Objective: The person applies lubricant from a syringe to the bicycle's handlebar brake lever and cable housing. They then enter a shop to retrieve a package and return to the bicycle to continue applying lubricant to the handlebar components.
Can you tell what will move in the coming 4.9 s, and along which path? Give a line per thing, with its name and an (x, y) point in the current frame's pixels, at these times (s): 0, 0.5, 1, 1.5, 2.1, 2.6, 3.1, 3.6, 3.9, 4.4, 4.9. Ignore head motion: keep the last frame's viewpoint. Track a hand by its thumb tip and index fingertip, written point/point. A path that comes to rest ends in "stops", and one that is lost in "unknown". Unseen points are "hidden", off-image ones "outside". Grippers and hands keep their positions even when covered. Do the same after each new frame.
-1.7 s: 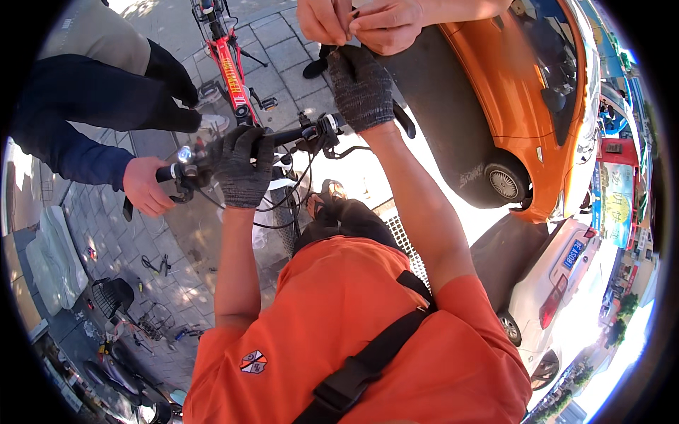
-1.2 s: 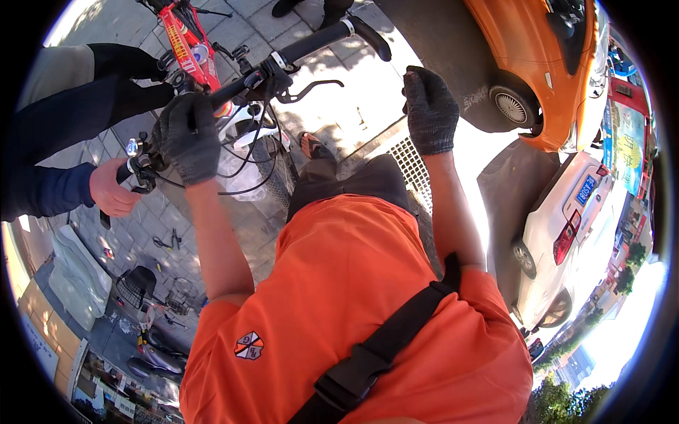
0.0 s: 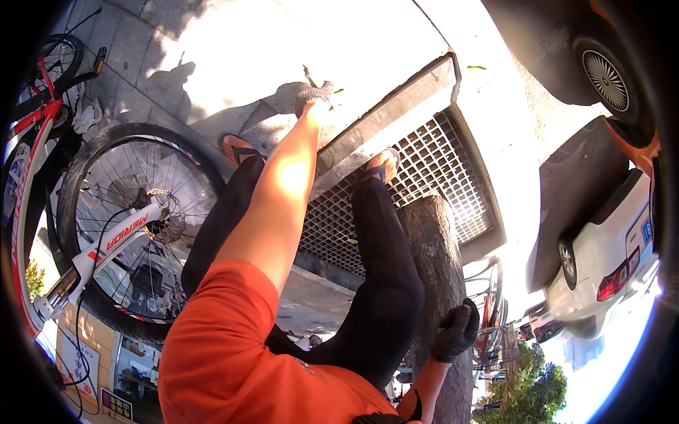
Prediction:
syringe with yellow handle: (311, 81) (342, 224) hidden hidden hidden hidden hidden hidden hidden hidden hidden
left hand: (334, 83)/(323, 92) (336, 234)/(335, 212) unknown
right hand: (468, 307)/(464, 300) (465, 358)/(474, 343) unknown

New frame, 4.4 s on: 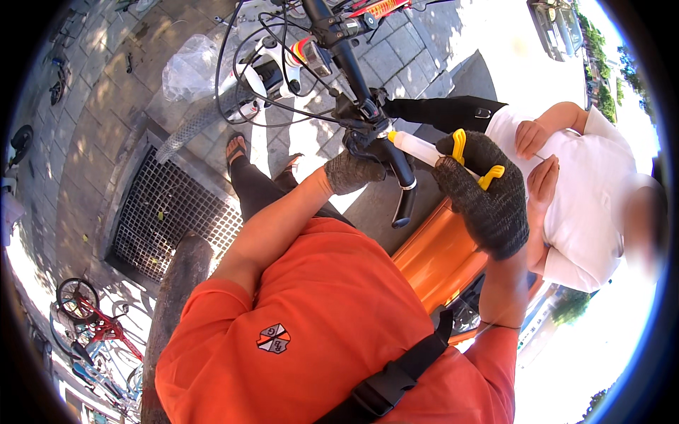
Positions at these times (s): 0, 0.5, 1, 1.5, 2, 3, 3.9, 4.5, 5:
syringe with yellow handle: (429, 154) (430, 153) (429, 155) (419, 146) (430, 145) (431, 143) (436, 144) stops
left hand: (384, 178)/(405, 144) (385, 177)/(406, 138) (384, 175)/(408, 147) (389, 168)/(408, 153) (400, 164)/(414, 149) (401, 163)/(413, 147) (402, 172)/(415, 155) (401, 168)/(416, 155) (404, 157)/(418, 149)
right hand: (441, 166)/(444, 148) (444, 164)/(445, 145) (445, 164)/(446, 148) (437, 153)/(438, 145) (443, 148)/(445, 140) (448, 144)/(451, 138) (458, 148)/(458, 143) (455, 143)/(455, 138) (460, 141)/(458, 136)

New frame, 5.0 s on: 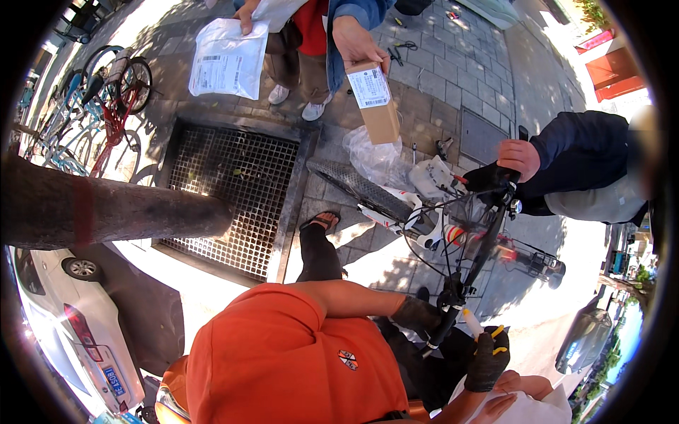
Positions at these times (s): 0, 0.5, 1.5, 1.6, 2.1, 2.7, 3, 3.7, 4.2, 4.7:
syringe with yellow handle: (476, 328) (476, 326) (491, 345) (490, 346) (485, 351) (480, 349) (484, 337) (489, 301) (475, 261) (475, 224)
white plastic mailer package: (228, 59) (228, 59) (228, 59) (228, 59) (228, 59) (228, 59) (228, 59) (231, 51) (218, 56) (207, 53)
left hand: (442, 329)/(448, 333) (444, 326)/(446, 332) (429, 335)/(439, 336) (431, 331)/(441, 334) (433, 305)/(445, 317) (426, 296)/(449, 311) (404, 267)/(411, 285) (223, 62)/(244, 57) (221, 93)/(221, 71) (208, 89)/(218, 68)
right hand: (487, 334)/(485, 334) (488, 335)/(486, 333) (480, 356)/(493, 357) (479, 357)/(493, 358) (475, 361)/(487, 362) (482, 366)/(484, 358) (482, 358)/(487, 344) (470, 324)/(495, 319) (461, 287)/(483, 285) (467, 252)/(486, 241)

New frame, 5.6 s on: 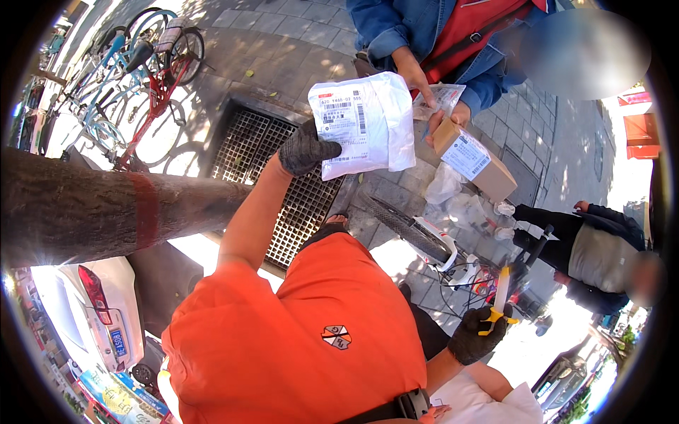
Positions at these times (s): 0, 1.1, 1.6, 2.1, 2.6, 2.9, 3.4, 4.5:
white plastic mailer package: (363, 124) (360, 128) (354, 127) (354, 128) (354, 129) (352, 127) (347, 116) (347, 116)
left hand: (337, 153)/(347, 119) (335, 152)/(347, 123) (334, 150)/(343, 121) (334, 152)/(341, 119) (334, 153)/(342, 124) (332, 147)/(342, 121) (324, 130)/(335, 114) (323, 132)/(334, 113)
right hand: (486, 313)/(501, 310) (508, 310)/(509, 295) (504, 308)/(505, 297) (490, 303)/(505, 295) (495, 306)/(504, 296) (501, 308)/(508, 296) (501, 315)/(502, 300) (496, 320)/(497, 307)

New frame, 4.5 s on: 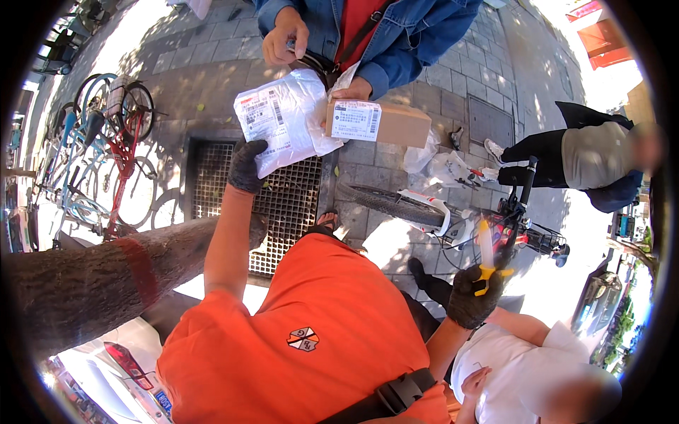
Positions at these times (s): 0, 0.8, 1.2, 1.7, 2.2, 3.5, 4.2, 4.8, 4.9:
syringe with yellow handle: (487, 250) (485, 251) (484, 250) (478, 258) (449, 254) (194, 65) (120, 55) (98, 61) (95, 61)
white plastic mailer package: (286, 120) (282, 101) (281, 87) hidden hidden hidden hidden hidden hidden
left hand: (262, 145)/(270, 121) (262, 103)/(260, 97) (249, 105)/(260, 100) (261, 143)/(276, 146) (255, 225)/(259, 231) (197, 170)/(202, 177) (191, 165)/(200, 170) (157, 132)/(162, 141) (160, 139)/(165, 147)
right hand: (499, 275)/(496, 261) (496, 272)/(496, 260) (492, 272)/(491, 260) (488, 280)/(486, 268) (467, 274)/(460, 260) (204, 55)/(202, 58) (132, 43)/(127, 47) (106, 47)/(102, 53) (103, 46)/(99, 53)

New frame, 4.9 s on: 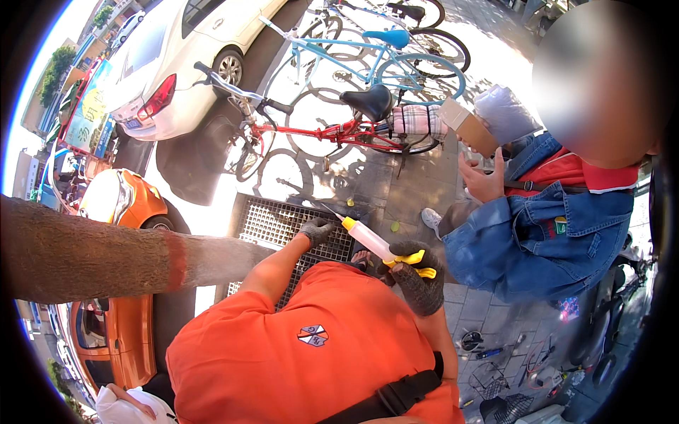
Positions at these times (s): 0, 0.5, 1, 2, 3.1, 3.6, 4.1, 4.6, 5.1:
syringe with yellow handle: (376, 244) (426, 206) (448, 98) (552, 57) (589, 71) (605, 90) (618, 98) (634, 109) hidden
left hand: (328, 230)/(325, 227) (326, 249)/(318, 252) (357, 186)/(353, 190) (429, 127)/(421, 131) (513, 80)/(508, 82) (564, 56)/(561, 57) (562, 77)/(560, 77) (605, 80)/(604, 81) (609, 88)/(607, 85)
right hand: (393, 269)/(391, 249) (442, 225)/(439, 207) (464, 115)/(458, 105) (557, 66)/(555, 63) (590, 74)/(591, 74) (605, 90)/(604, 91) (618, 98)/(619, 100) (633, 106)/(634, 109) unknown

